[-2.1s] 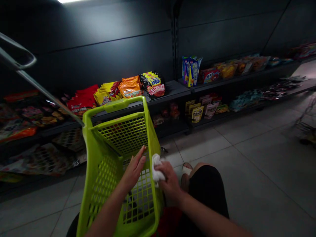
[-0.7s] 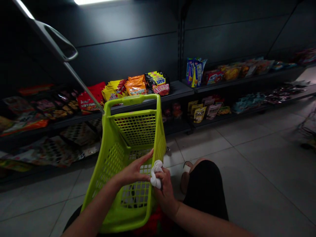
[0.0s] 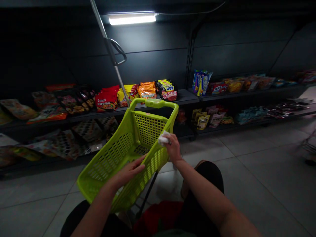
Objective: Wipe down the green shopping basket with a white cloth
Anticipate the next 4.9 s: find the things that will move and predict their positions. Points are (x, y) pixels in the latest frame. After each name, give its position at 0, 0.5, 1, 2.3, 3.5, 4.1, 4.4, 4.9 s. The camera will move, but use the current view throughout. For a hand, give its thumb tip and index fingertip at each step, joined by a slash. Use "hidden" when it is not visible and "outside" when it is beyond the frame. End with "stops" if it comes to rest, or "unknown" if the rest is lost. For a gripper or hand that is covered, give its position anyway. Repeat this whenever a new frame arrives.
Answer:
green shopping basket cart: (132, 155) (132, 154) (138, 152) (145, 149) (125, 150) (132, 143) (138, 138) (139, 138)
white cloth: (164, 138) (151, 158) (161, 153) (161, 159) (151, 140) (157, 148) (159, 153) (161, 167)
left hand: (145, 165)/(149, 156) (144, 163)/(148, 156) (152, 162)/(155, 154) (147, 169)/(151, 160) (148, 145)/(146, 140) (152, 139)/(149, 135) (155, 138)/(153, 135) (149, 135)/(153, 134)
right hand: (164, 140)/(163, 137) (149, 161)/(149, 158) (160, 156)/(160, 152) (160, 164)/(159, 160) (151, 148)/(149, 145) (156, 154)/(156, 148) (158, 154)/(158, 152) (159, 167)/(158, 164)

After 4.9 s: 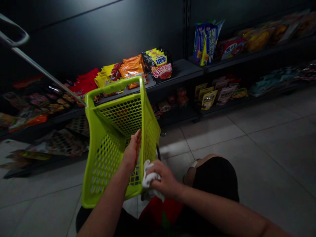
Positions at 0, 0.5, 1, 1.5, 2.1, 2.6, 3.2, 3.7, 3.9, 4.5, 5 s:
green shopping basket cart: (120, 140) (124, 136) stops
white cloth: (150, 176) (145, 180) (143, 155) (147, 138) (149, 139) (157, 142) (154, 141) (154, 138) (151, 135) (150, 139) (153, 133)
left hand: (133, 134)/(141, 130) (139, 137)/(141, 130) (139, 136)/(139, 131) (140, 137)/(139, 132) (140, 138)/(139, 132) (140, 140)/(139, 132) (140, 140)/(140, 133) stops
right hand: (149, 176)/(147, 174) (142, 187)/(141, 182) (142, 159)/(141, 155) (148, 144)/(143, 138) (150, 146)/(145, 140) (154, 142)/(154, 136) (153, 142)/(150, 139) (153, 139)/(150, 135) (152, 140)/(147, 133) (150, 143)/(146, 139) (152, 139)/(149, 132)

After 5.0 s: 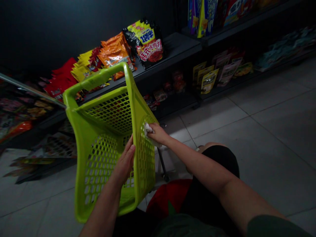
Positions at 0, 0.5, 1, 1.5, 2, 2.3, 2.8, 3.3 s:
white cloth: (149, 129) (150, 127) (151, 125) (151, 132) (154, 133) (158, 136) (157, 136) (155, 139)
left hand: (134, 144)/(134, 134) (133, 146)/(133, 136) (132, 149)/(133, 138) (132, 151)/(133, 139) stops
right hand: (148, 135)/(145, 128) (151, 133)/(146, 123) (151, 130)/(147, 120) (152, 137)/(147, 128) (154, 138)/(149, 130) (155, 135)/(152, 131) (154, 137)/(153, 132) (156, 142)/(151, 136)

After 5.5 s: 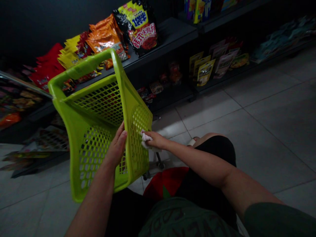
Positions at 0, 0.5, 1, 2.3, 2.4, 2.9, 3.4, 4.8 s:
white cloth: (146, 140) (146, 140) (148, 143) (147, 154) (147, 152) (150, 156) (147, 147) (148, 143)
right hand: (147, 142)/(141, 137) (147, 143)/(141, 138) (147, 147)/(143, 145) (150, 156)/(146, 156) (151, 154)/(146, 154) (152, 156)/(149, 156) (149, 152)/(145, 150) (151, 147)/(147, 146)

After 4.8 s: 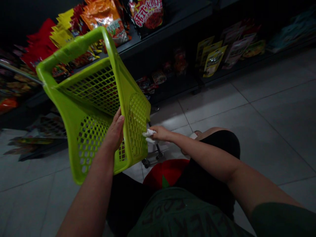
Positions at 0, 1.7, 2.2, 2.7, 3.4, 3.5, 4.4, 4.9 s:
green shopping basket cart: (99, 107) (105, 115) (106, 114) (106, 114) (105, 116) (106, 116) (108, 120) (109, 121)
white cloth: (149, 135) (152, 129) (149, 132) (151, 128) (151, 125) (154, 124) (158, 122) (159, 122)
left hand: (122, 117)/(124, 106) (127, 128)/(126, 117) (126, 129)/(125, 118) (127, 129)/(126, 119) (126, 130)/(125, 120) (126, 131)/(125, 119) (128, 138)/(128, 127) (128, 141)/(129, 129)
right hand: (152, 139)/(147, 138) (152, 131)/(150, 130) (150, 135)/(147, 132) (152, 129)/(150, 127) (151, 127)/(149, 123) (152, 125)/(151, 121) (157, 122)/(156, 120) (159, 118)/(157, 117)

